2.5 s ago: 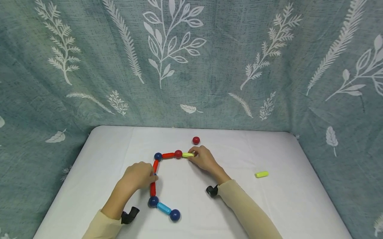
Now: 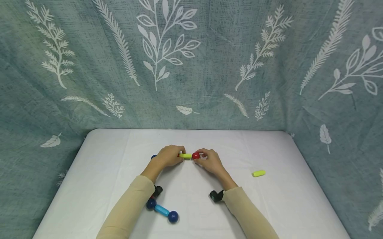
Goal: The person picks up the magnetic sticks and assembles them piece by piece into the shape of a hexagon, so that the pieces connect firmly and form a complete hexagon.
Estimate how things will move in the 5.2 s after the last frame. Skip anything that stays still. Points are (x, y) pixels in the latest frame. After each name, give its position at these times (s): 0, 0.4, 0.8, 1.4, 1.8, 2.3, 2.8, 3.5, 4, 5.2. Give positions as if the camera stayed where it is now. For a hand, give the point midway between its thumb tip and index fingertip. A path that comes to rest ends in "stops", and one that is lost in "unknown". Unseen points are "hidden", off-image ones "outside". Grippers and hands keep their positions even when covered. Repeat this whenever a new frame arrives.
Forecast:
yellow-green magnetic stick: (259, 173) (259, 173) (259, 173) (259, 173) (259, 173) (260, 173) (259, 173) (258, 173) (247, 173) (208, 163)
right hand: (199, 154) (198, 154) (199, 155) (212, 158) (233, 161) (257, 167) (261, 170) (260, 172) (249, 171) (211, 162)

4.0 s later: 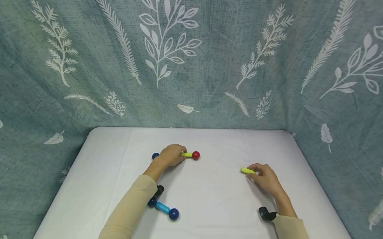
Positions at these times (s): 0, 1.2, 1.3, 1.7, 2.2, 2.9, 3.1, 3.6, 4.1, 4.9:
magnetic stick and ball assembly: (156, 177) (156, 178) (156, 178) (156, 178) (155, 178) (157, 177) (156, 177) (158, 176) (162, 174) (167, 171)
red magnetic ball: (196, 155) (196, 155) (196, 155) (196, 155) (196, 155) (196, 155) (196, 155) (196, 155) (192, 157) (189, 162)
yellow-green magnetic stick: (248, 171) (208, 162) (207, 162) (203, 161) (202, 161) (202, 164) (201, 163) (200, 164) (196, 167) (191, 172)
yellow-green magnetic stick: (187, 155) (186, 155) (186, 155) (186, 155) (185, 155) (185, 155) (185, 155) (185, 155) (182, 156) (179, 159)
left hand: (191, 154) (191, 154) (191, 154) (191, 154) (191, 151) (178, 210) (178, 209) (183, 199) (190, 195) (193, 185)
right hand: (250, 169) (212, 161) (210, 161) (208, 160) (207, 161) (207, 161) (206, 161) (204, 162) (201, 164) (196, 170)

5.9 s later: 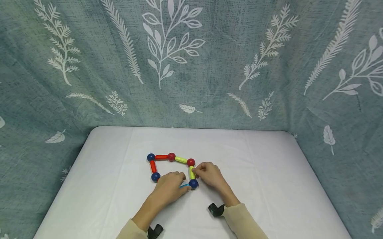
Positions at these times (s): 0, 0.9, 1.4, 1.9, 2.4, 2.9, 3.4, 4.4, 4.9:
magnetic stick and ball assembly: (172, 171) (174, 173) (184, 170) (193, 168) (197, 165) stops
red magnetic ball: (191, 163) (193, 163) (204, 166) (214, 167) (220, 165) stops
yellow-green magnetic stick: (192, 173) (193, 174) (202, 177) (211, 178) (215, 173) stops
yellow-green magnetic stick: (181, 160) (183, 160) (196, 161) (206, 161) (211, 159) (212, 159) hidden hidden (212, 155)
left hand: (192, 182) (163, 172) (175, 166) (184, 162) stops
right hand: (199, 169) (196, 161) (208, 163) (216, 165) (222, 163) (224, 161) (210, 151) (209, 147) (220, 156)

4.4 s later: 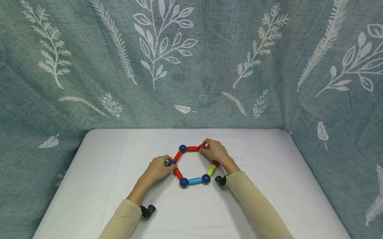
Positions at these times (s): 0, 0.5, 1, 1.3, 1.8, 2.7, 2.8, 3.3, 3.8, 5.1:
right hand: (205, 147) (216, 155) (217, 158) (217, 158) (216, 161) (215, 161) (215, 161) (214, 161) (216, 161) (216, 164)

